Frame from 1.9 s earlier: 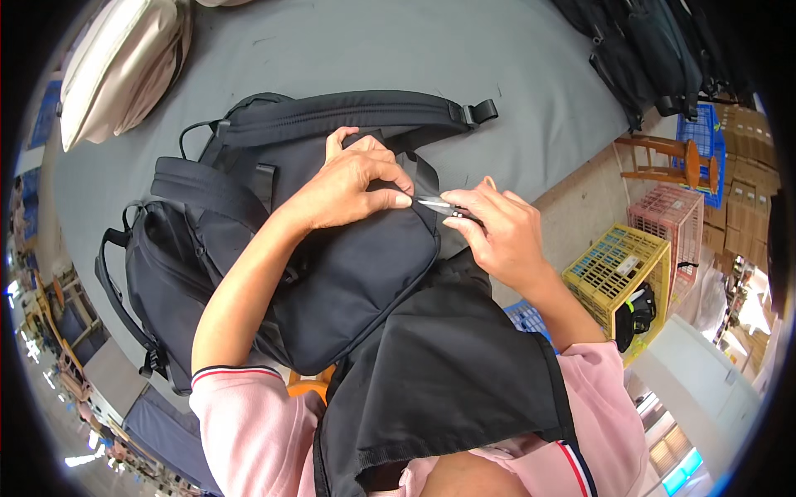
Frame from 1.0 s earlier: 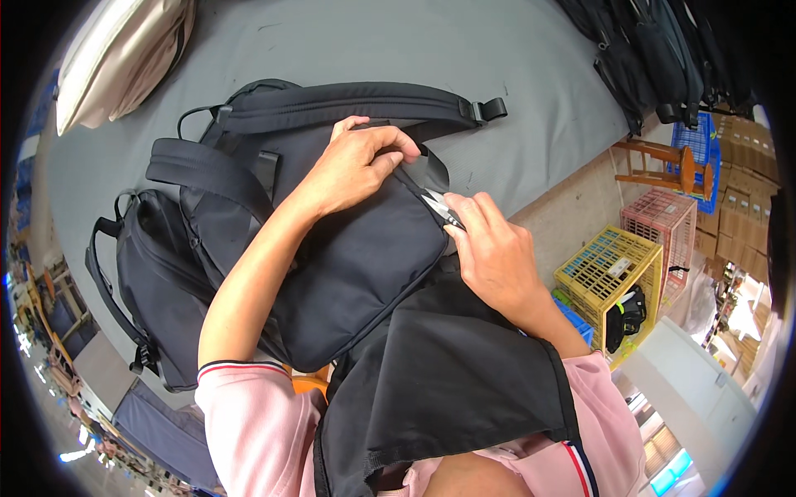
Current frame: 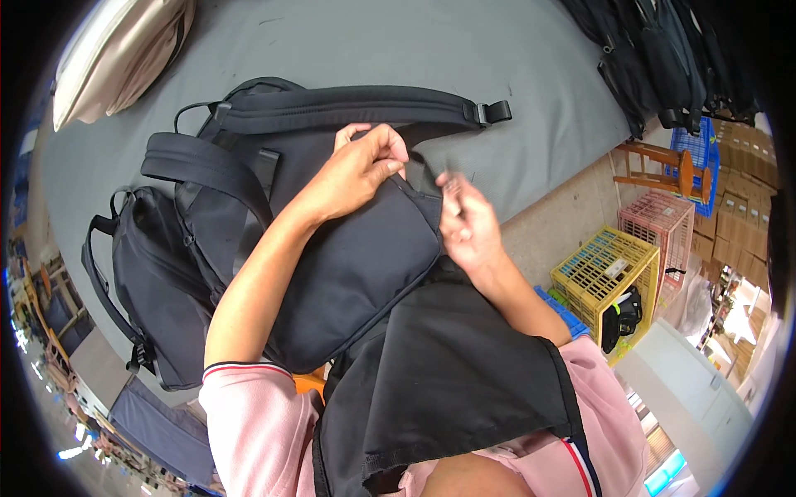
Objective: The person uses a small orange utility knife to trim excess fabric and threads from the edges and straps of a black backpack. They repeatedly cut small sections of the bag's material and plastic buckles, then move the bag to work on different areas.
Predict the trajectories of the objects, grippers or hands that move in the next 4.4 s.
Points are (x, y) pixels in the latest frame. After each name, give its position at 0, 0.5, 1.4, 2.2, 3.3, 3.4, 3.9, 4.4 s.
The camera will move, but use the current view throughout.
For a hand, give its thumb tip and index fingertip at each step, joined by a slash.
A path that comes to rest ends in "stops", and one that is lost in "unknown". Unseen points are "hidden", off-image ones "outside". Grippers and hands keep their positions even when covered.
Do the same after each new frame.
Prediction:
black backpack: (313, 231) (306, 225) (297, 222) (299, 206) (305, 220) (305, 221) (304, 228) (300, 227)
thread snips with orange cord: (453, 186) (471, 200) (448, 219) (455, 144) (470, 191) (465, 191) (451, 193) (445, 198)
left hand: (396, 164)/(399, 160) (412, 213)/(411, 192) (387, 190)/(398, 176) (405, 170)/(391, 167) (396, 228)/(396, 186) (400, 231)/(399, 189) (397, 233)/(405, 187) (392, 241)/(394, 195)
right hand: (454, 178)/(439, 178) (463, 208)/(466, 194) (445, 230)/(451, 209) (431, 164)/(446, 140) (469, 207)/(469, 175) (471, 213)/(465, 180) (464, 207)/(454, 177) (461, 207)/(446, 179)

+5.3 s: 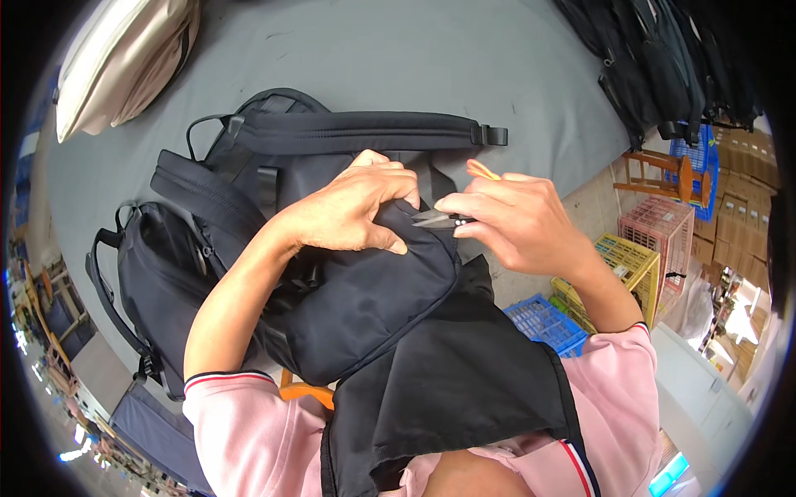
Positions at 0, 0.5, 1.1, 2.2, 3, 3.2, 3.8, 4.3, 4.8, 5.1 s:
black backpack: (313, 244) (322, 241) (326, 245) (337, 239) (333, 236) (333, 233) (334, 225) (333, 230) (324, 250) (320, 240)
thread snips with orange cord: (450, 220) (485, 222) (467, 214) (495, 255) (495, 249) (489, 242) (492, 231) (499, 228) (548, 195) (474, 190)
left hand: (400, 254)/(410, 209) (398, 244)/(405, 196) (401, 238)/(406, 191) (457, 178)/(422, 197) (447, 175)/(413, 199) (447, 175)/(413, 199) (442, 173)/(411, 197) (417, 159)/(431, 178) (428, 222)/(419, 245) (459, 245)/(442, 259)
right hand: (464, 227)/(450, 206) (486, 230)/(486, 210) (474, 222)/(475, 205) (488, 262)/(497, 246) (494, 257)/(501, 238) (496, 257)/(496, 234) (495, 242)/(498, 219) (473, 240)/(482, 213) (533, 189)/(515, 194) (457, 207)/(454, 195)

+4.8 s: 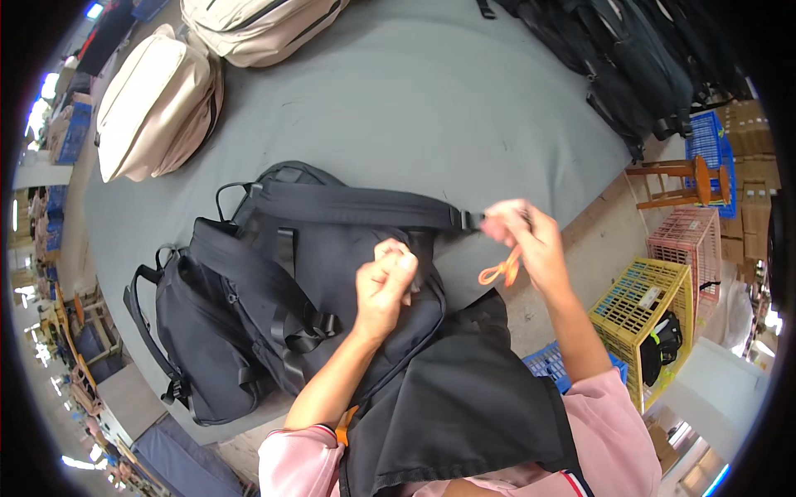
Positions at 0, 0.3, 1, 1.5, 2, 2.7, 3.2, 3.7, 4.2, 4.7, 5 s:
black backpack: (323, 283) (326, 278) (326, 308) (371, 282) (347, 275) (348, 271) (348, 274) (341, 287) (350, 281) stops
thread snips with orange cord: (522, 221) (460, 228) (434, 212) (491, 154) (484, 203) (487, 207) (491, 214) (446, 227) (448, 212) (486, 230) (472, 237)
left hand: (410, 258)/(406, 279) (446, 278)/(430, 292) (493, 288)/(440, 273) (499, 257)/(466, 233) (468, 249)/(453, 231) (477, 247)/(456, 226) (475, 262)/(456, 242) (451, 299)/(473, 277) (493, 274)/(472, 282) (461, 271)/(444, 257) (466, 268)/(446, 254)
right hand: (505, 218)/(492, 225) (444, 245)/(444, 235) (412, 239)/(398, 228) (466, 172)/(442, 179) (470, 211)/(480, 204) (489, 216)/(486, 196) (487, 223)/(485, 204) (436, 232)/(433, 269) (431, 243)/(407, 232) (486, 244)/(478, 222) (478, 243)/(470, 224)

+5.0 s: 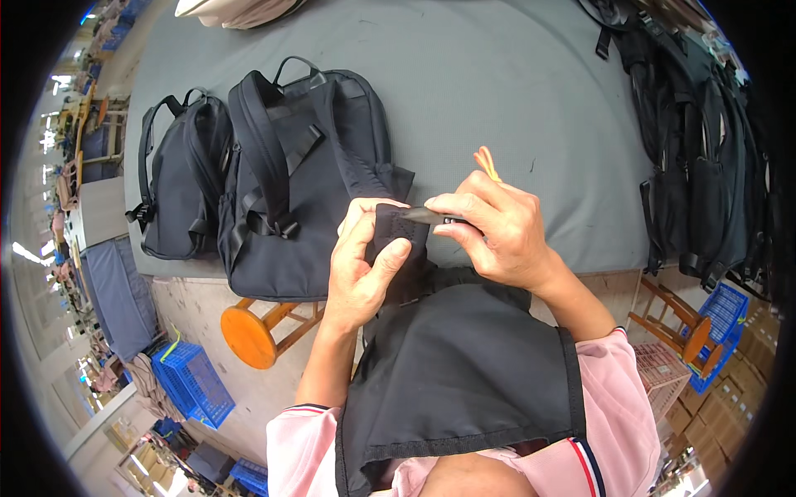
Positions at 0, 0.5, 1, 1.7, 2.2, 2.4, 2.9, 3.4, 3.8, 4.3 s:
black backpack: (305, 188) (306, 188) (309, 188) (317, 190) (320, 190) stops
thread snips with orange cord: (438, 217) (451, 197) (482, 205) (494, 213) (484, 226) (484, 222) (486, 225) (503, 223) (510, 190) (515, 221)
left hand: (413, 240)/(407, 218) (416, 233)/(404, 204) (442, 84)/(445, 58) (442, 214)/(446, 206) (459, 231)/(459, 211) (457, 233)/(457, 215) (461, 232)/(459, 214) (460, 237)/(462, 210) (451, 220)/(464, 207) (468, 216)/(468, 218)
right hand: (441, 227)/(441, 205) (444, 208)/(446, 190) (454, 204)/(459, 224) (472, 228)/(485, 206) (482, 238)/(490, 214) (482, 234)/(491, 213) (487, 232)/(493, 212) (489, 233)/(497, 207) (483, 188)/(484, 197) (496, 213)/(506, 201)

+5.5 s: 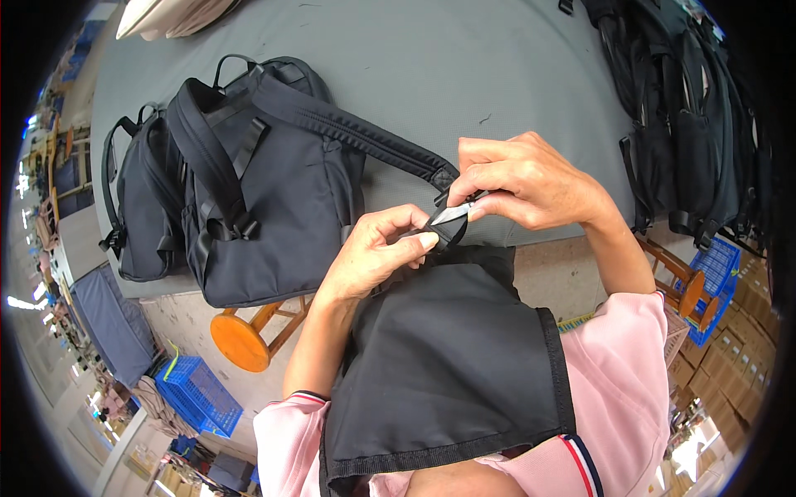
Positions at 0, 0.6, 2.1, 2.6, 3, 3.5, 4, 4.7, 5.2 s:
black backpack: (274, 189) (275, 188) (272, 185) (271, 186) (272, 185) (272, 184) (261, 189) (254, 197) (245, 204)
thread snips with orange cord: (455, 211) (455, 206) (448, 208) (446, 212) (447, 214) (499, 177) (427, 207) (370, 143) (342, 132)
left hand: (434, 238)/(431, 242) (433, 231)/(432, 234) (418, 208)/(418, 207) (419, 214)/(411, 217) (421, 214)/(409, 214) (186, 208)/(230, 213) (200, 213)/(207, 179) (233, 167)/(205, 148) (166, 243)/(158, 244)
right hand: (474, 213)/(468, 199) (471, 210)/(466, 194) (453, 219)/(456, 197) (459, 226)/(454, 201) (458, 228)/(457, 206) (478, 182)/(490, 167) (403, 209)/(391, 218) (347, 160)/(356, 137) (314, 141)/(334, 129)

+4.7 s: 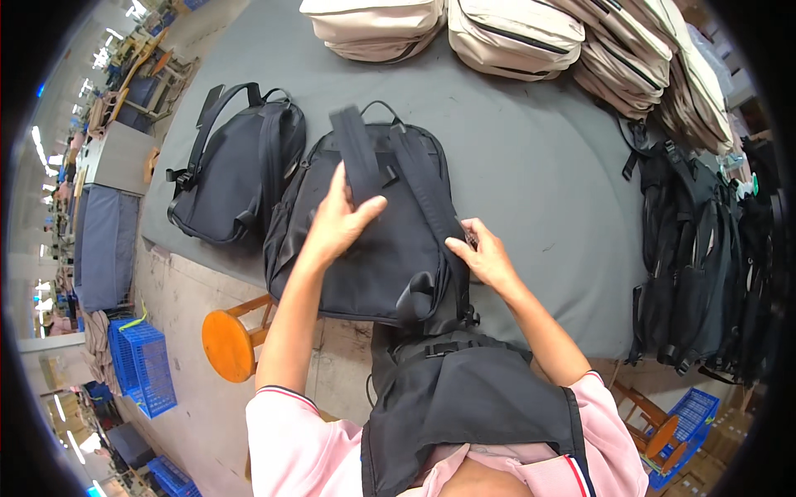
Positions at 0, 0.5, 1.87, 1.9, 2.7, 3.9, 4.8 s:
black backpack: (367, 230) (364, 232) (501, 140) (507, 138) (508, 194) (736, 218) (707, 223)
thread snips with orange cord: (470, 236) (470, 220) (672, 182) (662, 180) hidden (703, 235) (650, 264)
left hand: (376, 198)/(349, 167) (263, 217)/(247, 212) (425, 211)/(398, 196) (436, 221)/(404, 208) (351, 251)/(342, 215) (382, 217)/(383, 206) (235, 229)/(222, 209)
right hand: (450, 241)/(460, 226) (450, 216)/(461, 214) (658, 168)/(643, 148) (647, 163)/(630, 141) (639, 163)/(636, 140) (724, 246)/(715, 246) (657, 244)/(650, 233)

